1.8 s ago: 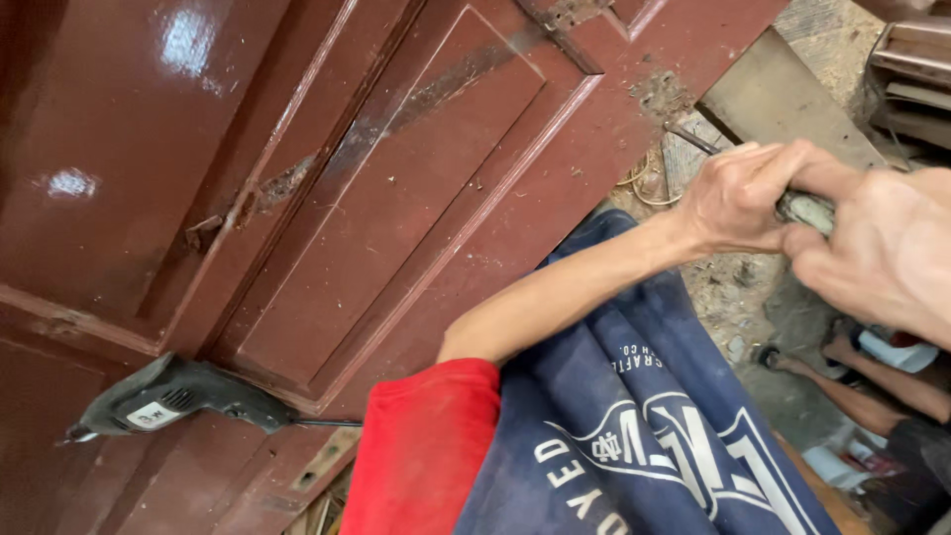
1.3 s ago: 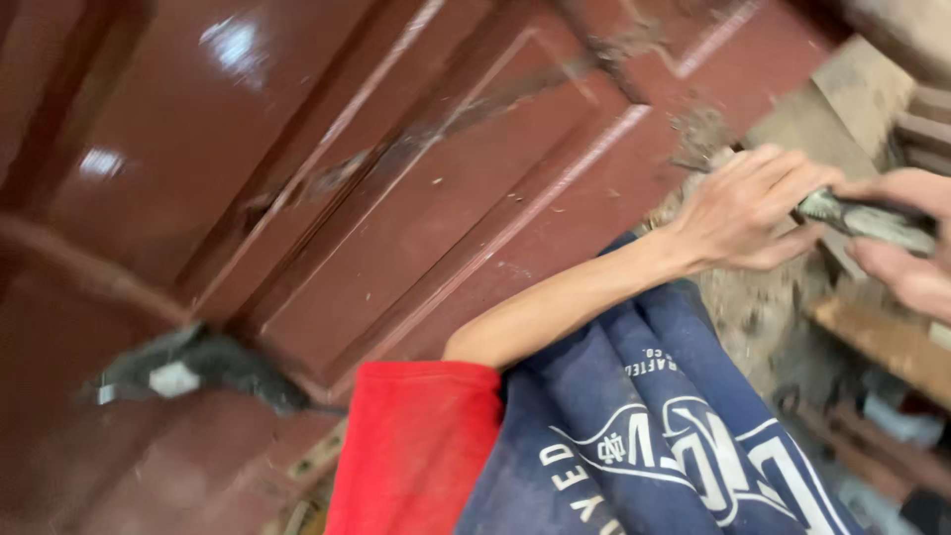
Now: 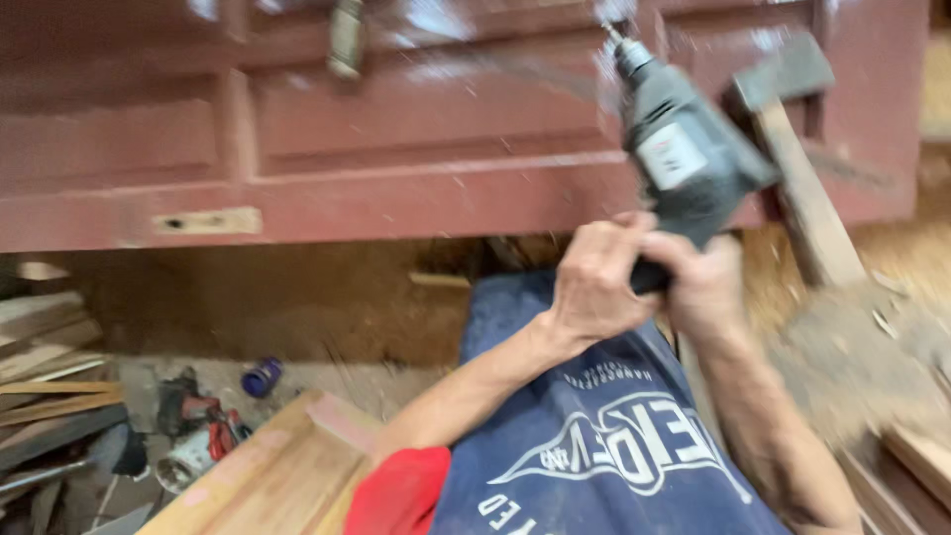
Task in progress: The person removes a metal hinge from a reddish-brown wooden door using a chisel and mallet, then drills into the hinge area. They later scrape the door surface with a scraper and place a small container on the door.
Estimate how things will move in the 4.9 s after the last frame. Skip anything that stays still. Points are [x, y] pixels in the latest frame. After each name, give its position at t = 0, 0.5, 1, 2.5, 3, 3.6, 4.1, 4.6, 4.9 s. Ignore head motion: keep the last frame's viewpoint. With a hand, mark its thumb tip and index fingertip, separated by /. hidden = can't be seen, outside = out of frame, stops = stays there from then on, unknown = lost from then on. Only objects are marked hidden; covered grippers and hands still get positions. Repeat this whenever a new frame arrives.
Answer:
dark gray corded electric drill: [681, 149] [804, 285] [857, 312] [765, 294] [755, 312] [745, 318] [758, 306] [757, 364] [761, 380]
left hand: [656, 276]/[647, 219] [865, 372]/[854, 281] [919, 383]/[902, 265] [698, 246]/[737, 241] [694, 269]/[726, 283] [695, 272]/[723, 259] [687, 268]/[702, 267] [789, 407]/[781, 320] [789, 411]/[785, 342]
right hand: [648, 231]/[647, 204] [849, 434]/[867, 382] outside [849, 459]/[875, 425] [856, 503]/[870, 378] [829, 498]/[866, 397] [860, 490]/[828, 404] [825, 508]/[865, 395] [840, 528]/[868, 413]

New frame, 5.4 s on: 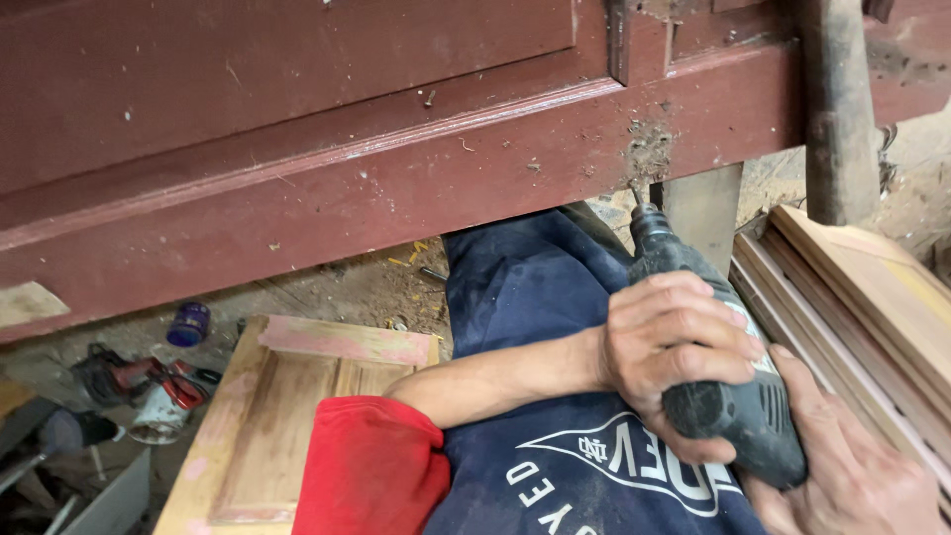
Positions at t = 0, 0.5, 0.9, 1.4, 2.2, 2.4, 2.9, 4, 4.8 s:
dark gray corded electric drill: [710, 349] [685, 346] [669, 336] [654, 355] [614, 355] [614, 364] [616, 365] [614, 374] [620, 400]
left hand: [742, 450]/[742, 364] [704, 428]/[710, 344] [676, 416]/[683, 345] [682, 444]/[697, 384] [649, 440]/[663, 400] [645, 445]/[661, 405] [638, 447]/[670, 393] [610, 446]/[647, 377] [632, 481]/[667, 427]
right hand: [756, 459]/[791, 349] [706, 420]/[736, 330] [690, 425]/[721, 339] [658, 444]/[702, 376] [598, 440]/[653, 352] [596, 435]/[656, 360] [596, 442]/[650, 376] [646, 463]/[623, 419] [607, 466]/[660, 387]

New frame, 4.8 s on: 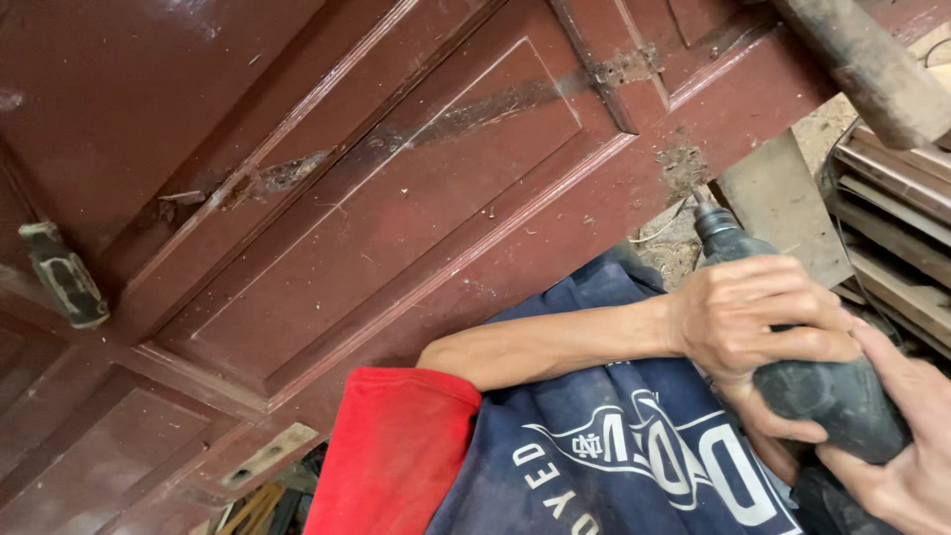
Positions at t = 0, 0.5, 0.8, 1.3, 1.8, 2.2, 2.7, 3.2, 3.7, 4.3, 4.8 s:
dark gray corded electric drill: [788, 339] [754, 308] [744, 316] [748, 304] [744, 316] [745, 326] [760, 304] [716, 286] [602, 200] [400, 174] [330, 123]
hatchet with wooden handle: [854, 52] [854, 52] [854, 52] [854, 52] [854, 52] [854, 52] [854, 52] [854, 52] [854, 52] [854, 52] outside
left hand: [831, 422]/[850, 347] [808, 382]/[825, 316] [797, 385]/[812, 316] [805, 369]/[814, 298] [786, 381]/[799, 313] [763, 409]/[759, 325] [782, 376]/[773, 291] [735, 390]/[736, 302] [525, 43]/[569, 49] outside/[383, 27] outside/[280, 0]
right hand: [809, 424]/[843, 313] [767, 387]/[798, 296] [759, 395]/[798, 308] [767, 389]/[807, 303] [769, 392]/[813, 307] [807, 416]/[789, 315] [845, 392]/[792, 349] [764, 347]/[796, 277] [634, 182]/[662, 123] [523, 177]/[473, 111] [595, 26]/outside

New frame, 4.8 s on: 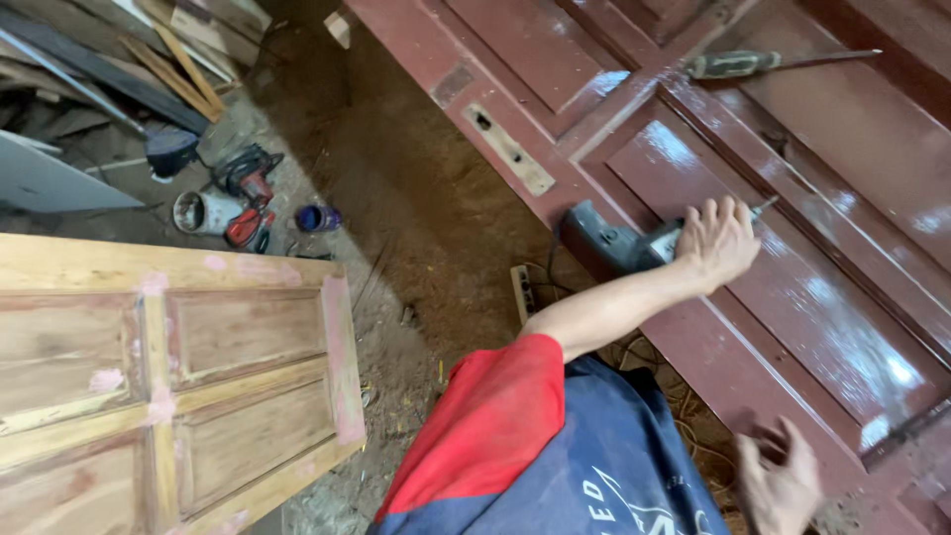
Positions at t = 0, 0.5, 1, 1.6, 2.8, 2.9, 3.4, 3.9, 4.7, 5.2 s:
hatchet with wooden handle: outside outside outside outside outside outside outside [652, 500] [529, 138] [548, 175]
left hand: [757, 242]/[737, 206] [783, 368]/[795, 336] [815, 406]/[812, 366] [875, 477]/[884, 434] [888, 482]/[898, 442] [890, 480]/[898, 439] [900, 490]/[907, 445] [588, 427]/[589, 416] [461, 149]/[460, 133] [483, 122]/[481, 76]

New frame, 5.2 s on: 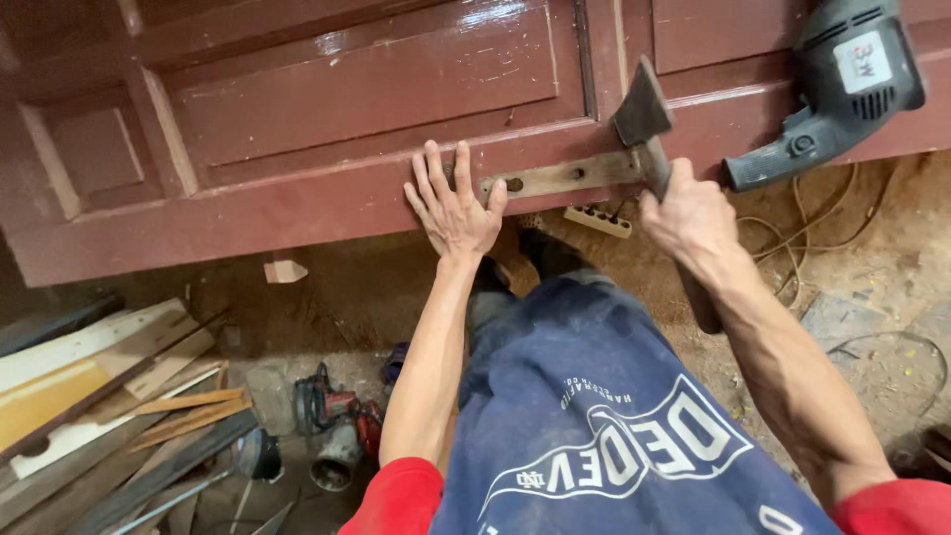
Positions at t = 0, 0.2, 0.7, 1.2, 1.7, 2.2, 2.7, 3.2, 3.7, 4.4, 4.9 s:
hatchet with wooden handle: [660, 178] [690, 176] [690, 145] [459, 129] [431, 125] [337, 169] [345, 140] [315, 133] [304, 123] [450, 104] hidden
left hand: [502, 177]/[460, 136] [505, 176]/[462, 138] [491, 178]/[428, 142] [281, 221]/[239, 224] [216, 223]/[169, 229] [173, 261]/[136, 261] [169, 270]/[127, 281] [168, 265]/[134, 277] [165, 232]/[132, 245] [402, 354]/[399, 347] [511, 422]/[509, 415]
right hand: [653, 191]/[686, 172] [654, 177]/[684, 150] [611, 185]/[626, 167] [341, 217]/[357, 187] [292, 216]/[306, 193] [213, 255]/[223, 226] [202, 236]/[210, 206] [197, 232]/[200, 201] [184, 213]/[188, 182] [330, 302]/[332, 287] [515, 382]/[506, 369]

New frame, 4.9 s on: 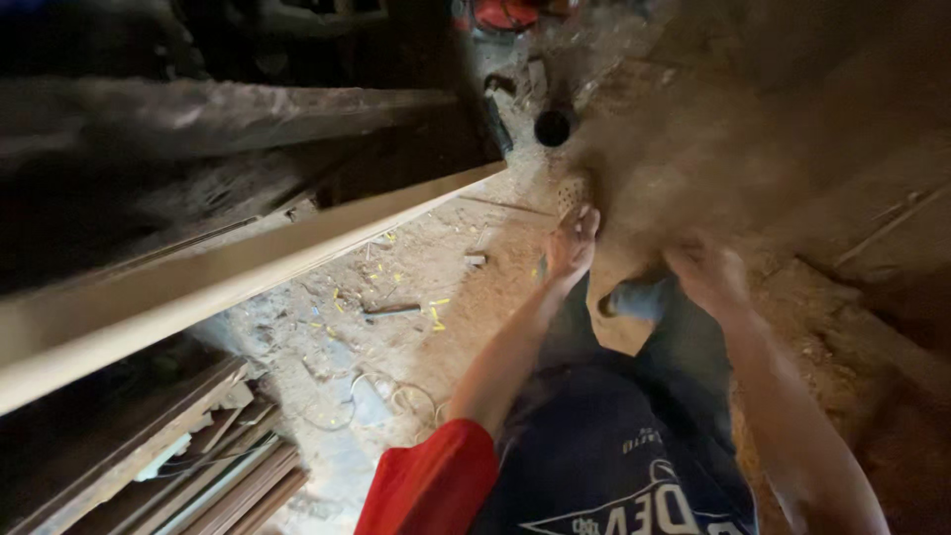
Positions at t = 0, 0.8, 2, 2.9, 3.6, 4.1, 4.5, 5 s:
hatchet with wooden handle: hidden hidden hidden [540, 238] [540, 238] [540, 224] [583, 83] [621, 67]
purple cylindrical container: [554, 126] [573, 87] [912, 174] [800, 369] [838, 324] stops
small metal nail: hidden hidden hidden hidden [734, 200] [752, 157] hidden hidden
left hand: [592, 216]/[586, 206] [526, 203]/[515, 186] [835, 167]/[949, 74] [815, 348]/[803, 310] [732, 210]/[724, 201] [757, 162]/[753, 158] [749, 164]/[753, 152] [705, 201]/[705, 190]
right hand: [678, 262]/[690, 250] [574, 133]/[578, 123] [854, 121]/[892, 109] [769, 405]/[773, 415] [729, 225]/[715, 225] [688, 245]/[711, 263] [629, 223]/[627, 228] [648, 243]/[647, 234]

